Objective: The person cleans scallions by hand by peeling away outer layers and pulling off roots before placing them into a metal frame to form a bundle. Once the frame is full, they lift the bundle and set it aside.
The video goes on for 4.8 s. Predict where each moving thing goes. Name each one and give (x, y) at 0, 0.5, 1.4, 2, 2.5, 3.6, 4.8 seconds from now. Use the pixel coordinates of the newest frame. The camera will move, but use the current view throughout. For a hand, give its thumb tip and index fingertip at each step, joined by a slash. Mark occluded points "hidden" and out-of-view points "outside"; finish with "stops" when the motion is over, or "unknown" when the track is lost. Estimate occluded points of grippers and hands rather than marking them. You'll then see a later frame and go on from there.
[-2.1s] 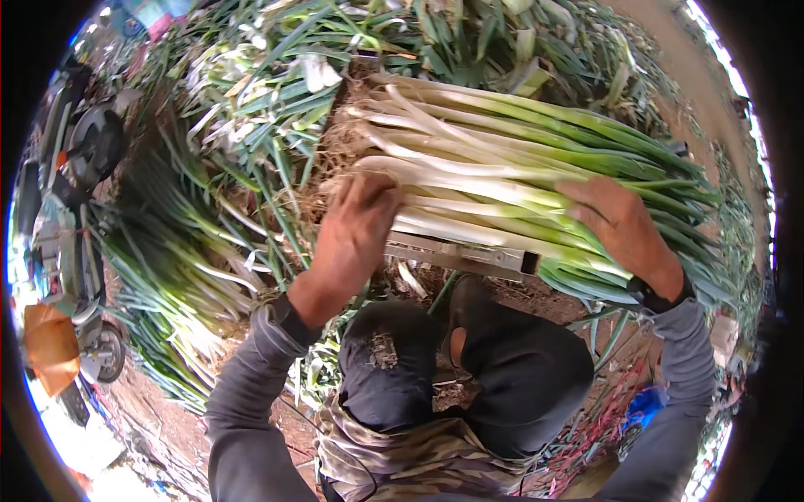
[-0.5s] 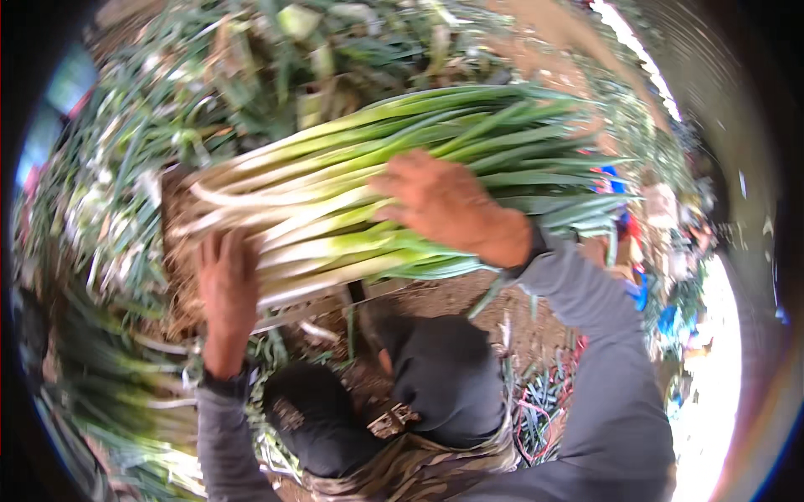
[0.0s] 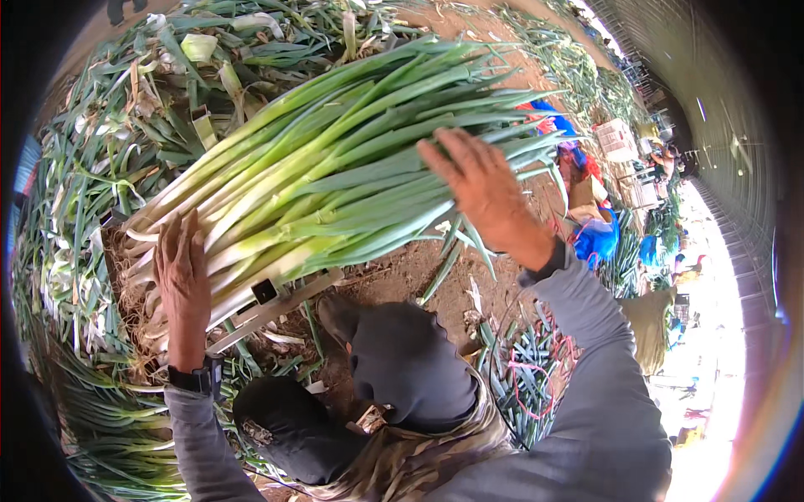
peeled scallion with a thick white stalk: (261, 216) (261, 216) (261, 216) (261, 216) (261, 216) (263, 233) (264, 219)
left hand: (196, 238)/(191, 212) (195, 243)/(188, 218) (186, 220)/(182, 218) (191, 241)/(184, 235) (181, 244)/(167, 229) (191, 294)/(181, 281) (176, 262)/(168, 251)
right hand: (456, 186)/(425, 145) (487, 147)/(456, 122) unknown

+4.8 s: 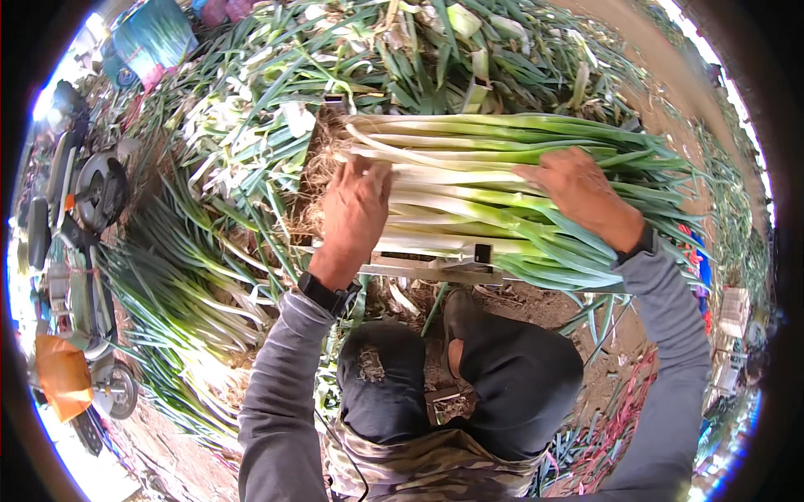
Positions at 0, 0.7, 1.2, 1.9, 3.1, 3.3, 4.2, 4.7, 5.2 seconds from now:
left hand: (390, 178)/(388, 165) (380, 147)/(383, 130) (362, 137)/(364, 119) (363, 132)/(365, 111) (273, 397)/(279, 397) (263, 393)/(265, 389) (232, 371)/(231, 369) (229, 345)/(231, 352) (211, 375)/(213, 374)
right hand: (542, 184)/(521, 172) (526, 249)/(561, 183) (539, 232)/(559, 174) (527, 229)/(560, 174) (517, 270)/(500, 230) (523, 213)/(507, 180) (442, 279)/(428, 248) (432, 303)/(419, 269) (426, 302)/(423, 269)

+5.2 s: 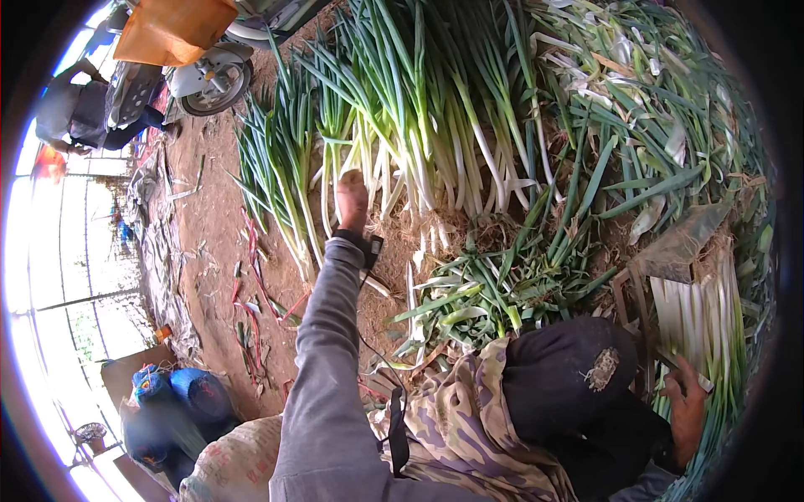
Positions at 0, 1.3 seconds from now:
left hand: (357, 175)/(356, 175) (375, 177)/(369, 175)
right hand: (671, 381)/(678, 358) (660, 392)/(669, 372)

